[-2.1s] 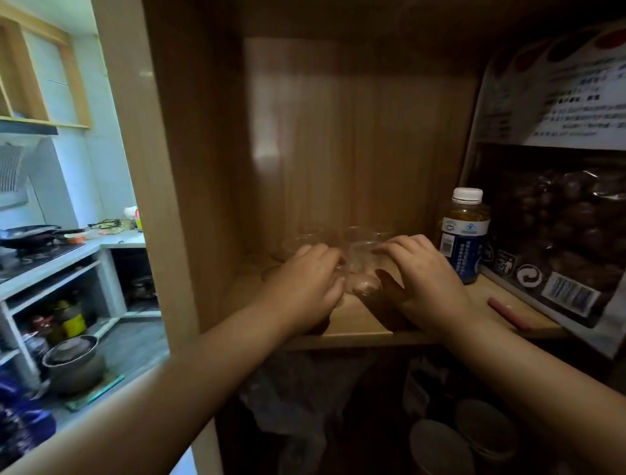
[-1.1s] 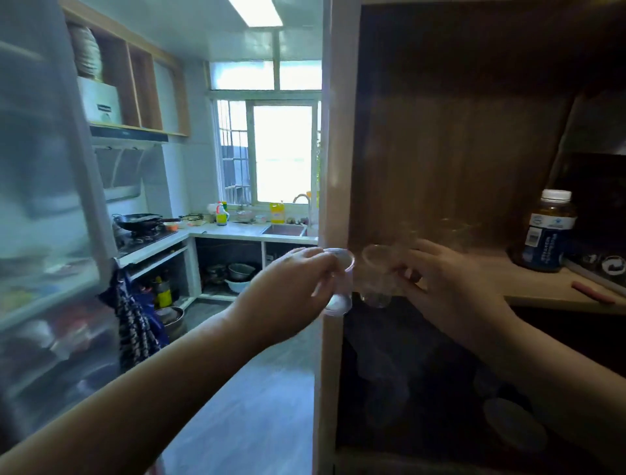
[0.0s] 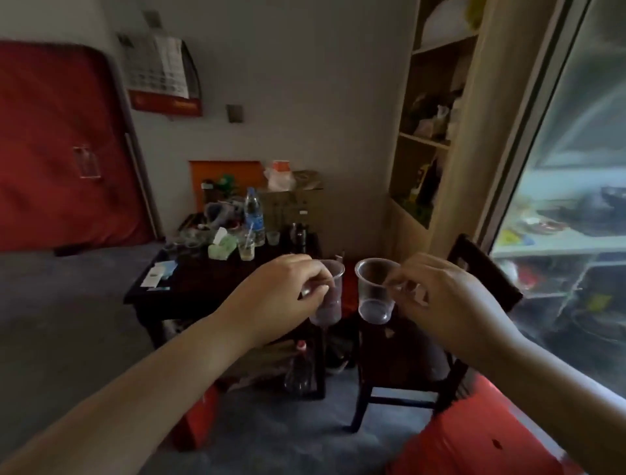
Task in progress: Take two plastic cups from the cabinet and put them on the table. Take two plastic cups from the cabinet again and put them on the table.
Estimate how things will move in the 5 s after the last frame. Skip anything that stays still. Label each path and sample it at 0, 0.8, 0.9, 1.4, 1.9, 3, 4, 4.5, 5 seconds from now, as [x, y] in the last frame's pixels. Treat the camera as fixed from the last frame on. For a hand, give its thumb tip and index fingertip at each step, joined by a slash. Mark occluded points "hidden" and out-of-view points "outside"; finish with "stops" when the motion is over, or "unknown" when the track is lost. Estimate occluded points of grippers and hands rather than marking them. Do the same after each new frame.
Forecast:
clear plastic cup: [326, 292] [302, 222] [297, 222] [276, 215] [279, 227] [280, 249] [267, 220] [256, 197] hidden
clear plastic cup: [377, 290] [326, 218] [319, 219] [294, 214] [292, 225] [295, 243] [284, 216] hidden hidden
left hand: [328, 285]/[333, 287] [302, 221]/[304, 220] [298, 222]/[299, 220] [278, 220]/[279, 218] [283, 232]/[283, 229] [286, 248]/[285, 247] [282, 215]/[284, 210] [301, 186]/[310, 177] [406, 252]/[434, 222]
right hand: [389, 294]/[384, 289] [334, 226]/[329, 220] [326, 226]/[320, 220] [301, 221]/[295, 216] [297, 232]/[293, 227] [300, 246]/[296, 244] [297, 216]/[301, 208] [312, 189]/[325, 178] [413, 269]/[457, 240]

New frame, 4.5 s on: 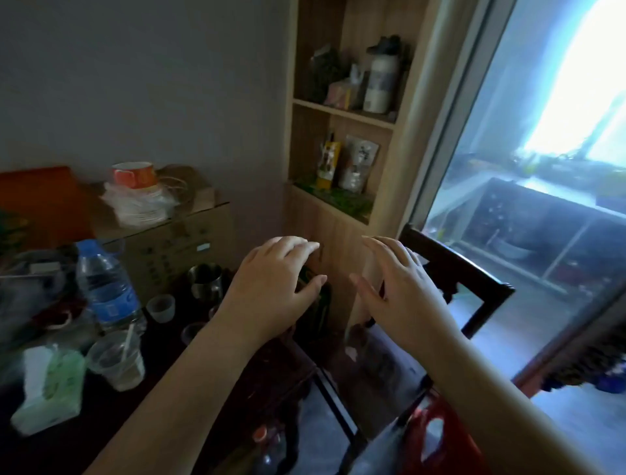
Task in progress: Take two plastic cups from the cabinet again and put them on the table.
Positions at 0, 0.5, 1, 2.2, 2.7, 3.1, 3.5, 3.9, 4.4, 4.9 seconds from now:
left hand: [321, 275]/[315, 240] outside unknown
right hand: [348, 275]/[360, 239] outside unknown

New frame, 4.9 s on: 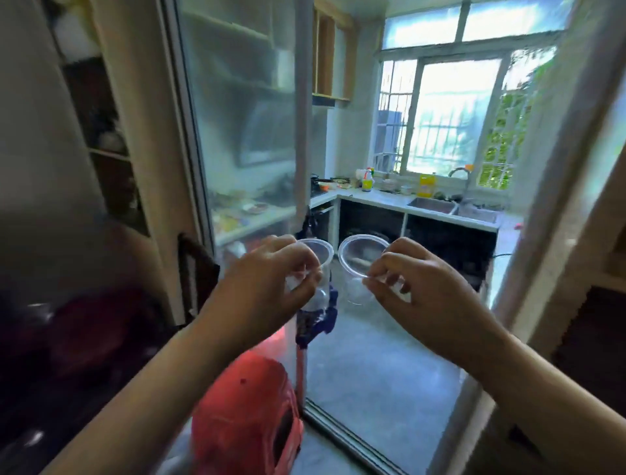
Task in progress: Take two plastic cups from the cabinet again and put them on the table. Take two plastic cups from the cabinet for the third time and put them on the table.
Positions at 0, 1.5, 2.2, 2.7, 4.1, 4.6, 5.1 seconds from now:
clear plastic cup: [312, 273] outside outside outside outside outside outside
clear plastic cup: [363, 268] outside outside outside outside stops
left hand: [319, 272]/[316, 275] outside outside outside outside outside outside
right hand: [366, 280]/[368, 281] outside outside outside outside outside outside

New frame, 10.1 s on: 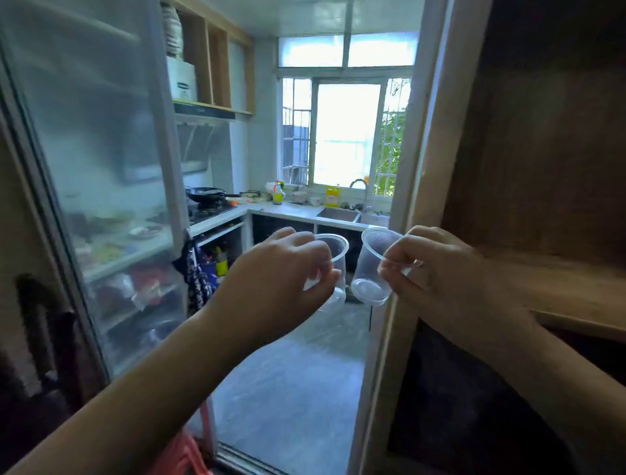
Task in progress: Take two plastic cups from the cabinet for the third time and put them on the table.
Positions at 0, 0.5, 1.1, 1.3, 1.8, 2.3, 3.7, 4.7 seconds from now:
clear plastic cup: [328, 271] outside outside outside outside outside outside outside
clear plastic cup: [377, 265] outside outside outside outside outside outside outside
left hand: [338, 269]/[323, 279] outside outside outside outside outside outside outside
right hand: [380, 267]/[386, 272] outside outside outside outside outside outside outside

